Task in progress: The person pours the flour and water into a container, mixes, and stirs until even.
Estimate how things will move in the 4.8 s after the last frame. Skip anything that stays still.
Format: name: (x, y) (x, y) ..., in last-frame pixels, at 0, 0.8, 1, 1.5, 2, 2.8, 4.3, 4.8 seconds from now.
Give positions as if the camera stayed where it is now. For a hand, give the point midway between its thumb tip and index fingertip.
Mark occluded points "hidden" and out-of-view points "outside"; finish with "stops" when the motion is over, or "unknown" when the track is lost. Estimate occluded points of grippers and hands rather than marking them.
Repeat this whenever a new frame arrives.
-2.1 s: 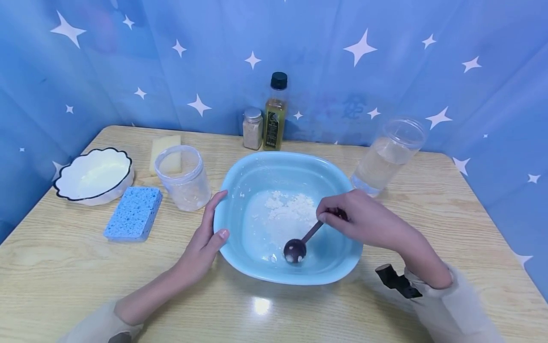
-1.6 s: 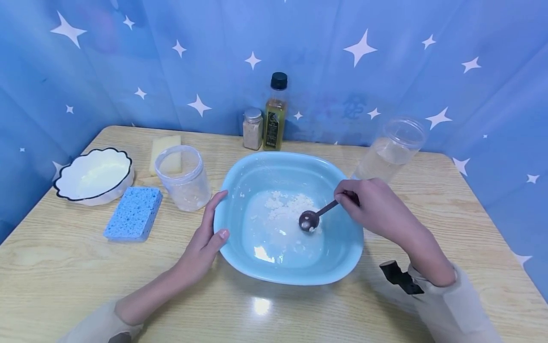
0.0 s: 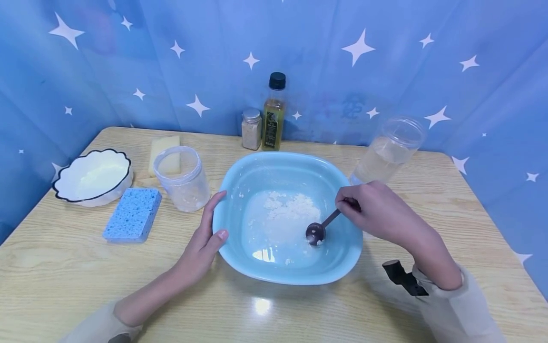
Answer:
dark brown spoon: (330, 219) (331, 222) (331, 228) (322, 236) (305, 237) (282, 238) (284, 226) (296, 204)
right hand: (348, 208) (343, 212) (343, 219) (332, 228) (318, 228) (299, 234) (300, 228) (312, 206)

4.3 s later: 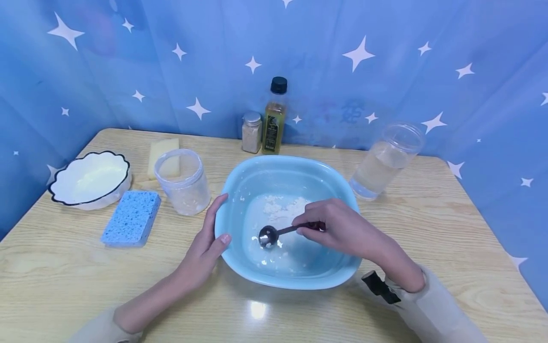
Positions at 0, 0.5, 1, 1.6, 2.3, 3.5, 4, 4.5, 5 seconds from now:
dark brown spoon: (287, 230) (299, 207) (313, 200) (321, 203) (323, 229) (307, 245) (295, 244) (288, 227) (314, 212)
right hand: (303, 231) (315, 209) (327, 200) (335, 204) (336, 226) (317, 242) (307, 239) (302, 224) (327, 213)

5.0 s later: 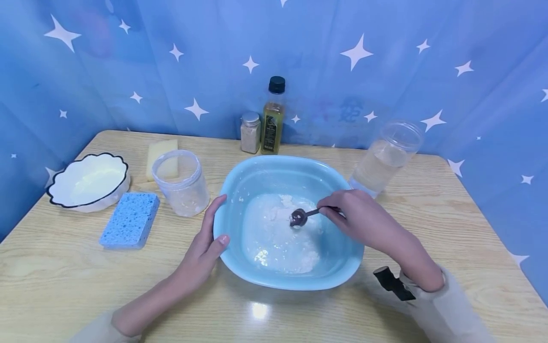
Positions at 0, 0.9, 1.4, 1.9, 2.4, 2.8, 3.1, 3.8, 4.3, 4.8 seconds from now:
dark brown spoon: (313, 212) (314, 215) (294, 220) (320, 213) (295, 242) (308, 211) (333, 232) (295, 225) (329, 230) (310, 242)
right hand: (326, 213) (327, 215) (312, 218) (334, 216) (311, 239) (324, 217) (346, 232) (314, 226) (344, 231) (328, 239)

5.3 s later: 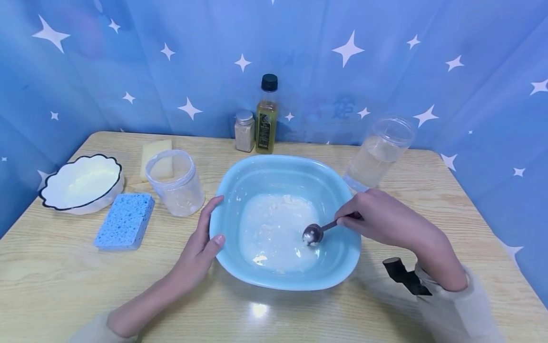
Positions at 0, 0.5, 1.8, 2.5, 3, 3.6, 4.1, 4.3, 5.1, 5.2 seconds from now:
dark brown spoon: (328, 227) (301, 227) (282, 243) (316, 216) (310, 233) (291, 233) (273, 234) (275, 223) (287, 215) (284, 218)
right hand: (342, 227) (320, 225) (299, 241) (332, 219) (329, 238) (305, 239) (289, 240) (292, 229) (302, 216) (299, 218)

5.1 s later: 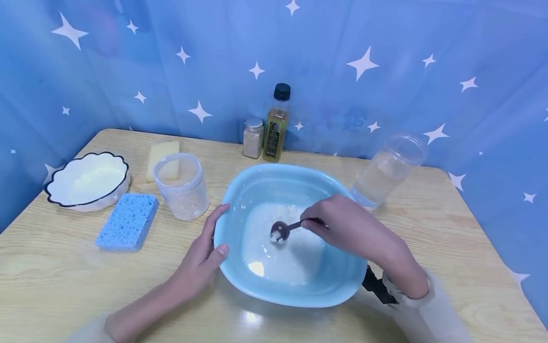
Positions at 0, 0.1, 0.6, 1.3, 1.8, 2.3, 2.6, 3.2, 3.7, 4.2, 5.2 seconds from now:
dark brown spoon: (295, 226) (291, 229) (302, 230) (318, 237) (315, 235) (316, 232) (314, 230) (301, 211) (321, 211) (327, 207) (343, 230)
right hand: (310, 227) (307, 230) (318, 223) (336, 238) (336, 235) (339, 232) (337, 228) (324, 209) (340, 211) (349, 209) (361, 227)

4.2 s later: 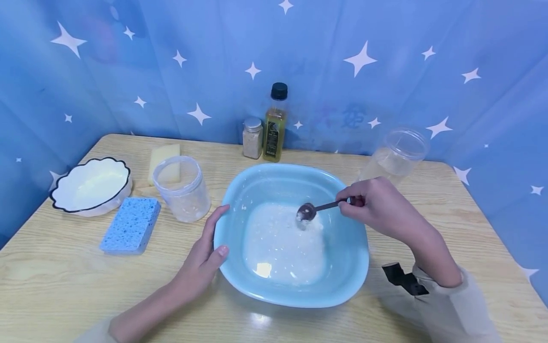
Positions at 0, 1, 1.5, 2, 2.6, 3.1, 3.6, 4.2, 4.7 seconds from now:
dark brown spoon: (325, 207) (342, 230) (299, 242) (341, 238) (317, 211) (337, 214) (336, 209) (334, 213) (332, 231)
right hand: (348, 208) (361, 226) (322, 235) (357, 233) (336, 210) (356, 213) (357, 210) (354, 213) (352, 223)

